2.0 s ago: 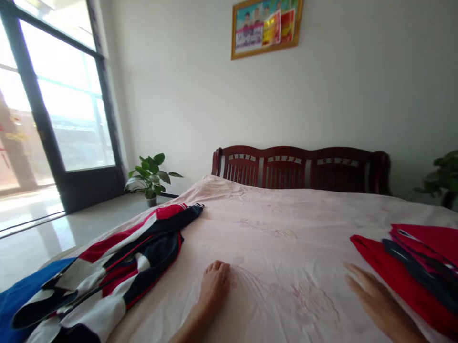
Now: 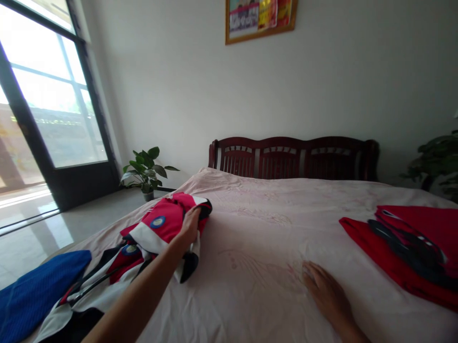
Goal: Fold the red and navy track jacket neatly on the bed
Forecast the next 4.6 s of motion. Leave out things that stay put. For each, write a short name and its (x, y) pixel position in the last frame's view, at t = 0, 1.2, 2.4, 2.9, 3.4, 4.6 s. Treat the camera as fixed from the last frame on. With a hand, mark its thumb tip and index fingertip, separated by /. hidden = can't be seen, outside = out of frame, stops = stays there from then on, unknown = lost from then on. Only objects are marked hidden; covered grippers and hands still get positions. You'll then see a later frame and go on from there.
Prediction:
right hand: (306, 273)/(302, 264) (325, 268)/(317, 266) (324, 268)/(317, 266) (325, 272)/(317, 266) (326, 267)/(317, 265) (305, 262)/(304, 255)

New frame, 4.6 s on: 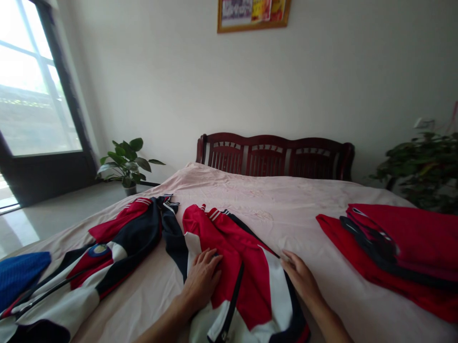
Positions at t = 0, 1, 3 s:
red, navy and white track jacket: (240, 272) (249, 276) (268, 246)
left hand: (218, 270)/(223, 256) (201, 264)/(205, 248) unknown
right hand: (282, 257)/(281, 250) (313, 260)/(312, 258) (316, 256)/(311, 254)

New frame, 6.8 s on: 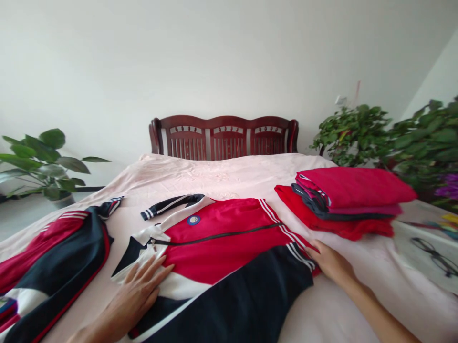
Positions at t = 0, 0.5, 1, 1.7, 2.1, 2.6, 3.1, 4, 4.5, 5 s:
red, navy and white track jacket: (218, 252) (217, 257) (218, 259) (218, 255) (218, 252) (214, 247) (221, 236) (217, 245) (216, 250) (217, 252)
left hand: (158, 285)/(174, 265) outside/(171, 327) (166, 321)/(157, 341) (188, 286)/(201, 267) (172, 247)/(174, 248) (165, 211)/(163, 207) (213, 145)/(220, 150) (162, 219)/(155, 221) unknown
right hand: (304, 243)/(305, 244) (278, 257)/(271, 249) (263, 247)/(264, 257) (232, 230)/(234, 216) (258, 241)/(254, 227) (260, 240)/(256, 227) (227, 202)/(235, 183) unknown

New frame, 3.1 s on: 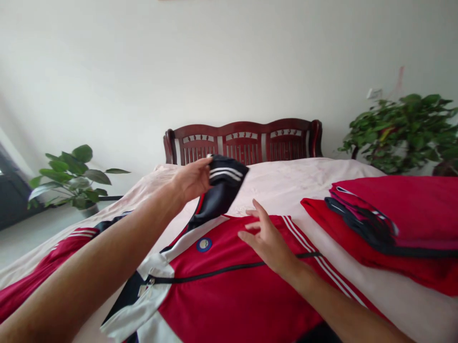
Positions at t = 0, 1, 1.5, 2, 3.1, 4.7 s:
red, navy and white track jacket: (236, 284) (232, 281) (231, 282) (232, 287) (235, 302) (228, 300)
left hand: (223, 157)/(233, 162) (167, 243)/(160, 245) unknown

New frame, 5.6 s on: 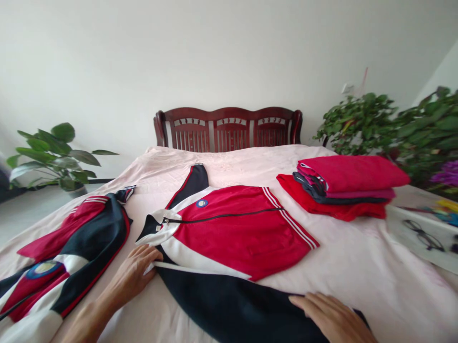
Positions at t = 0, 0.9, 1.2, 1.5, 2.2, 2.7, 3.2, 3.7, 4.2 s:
red, navy and white track jacket: (229, 235) (221, 217) (220, 216) (220, 212) (224, 215) (222, 212) (223, 212) (222, 213) (221, 215)
left hand: (155, 265)/(161, 264) (167, 228)/(167, 228) (169, 228)/(170, 226) (165, 225)/(166, 224) (194, 235)/(195, 240) (194, 228)/(196, 224) (192, 224)/(189, 214) (174, 228)/(168, 218) (157, 230)/(161, 225)

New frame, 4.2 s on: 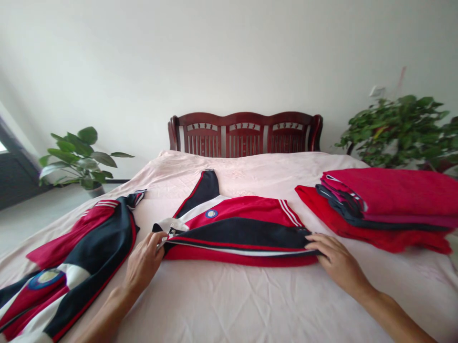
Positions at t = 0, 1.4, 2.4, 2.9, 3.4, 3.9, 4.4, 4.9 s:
red, navy and white track jacket: (233, 232) (232, 237) (236, 268) (235, 266) (237, 261) (239, 260) (239, 264) (236, 265)
left hand: (163, 244)/(167, 239) (161, 271)/(182, 263) unknown
right hand: (321, 251)/(305, 247) (317, 256)/(290, 248) (235, 234)/(234, 221) (265, 226)/(261, 214) (269, 216)/(266, 211) (274, 220)/(272, 215) (292, 239)/(282, 239) (266, 246)/(257, 239)

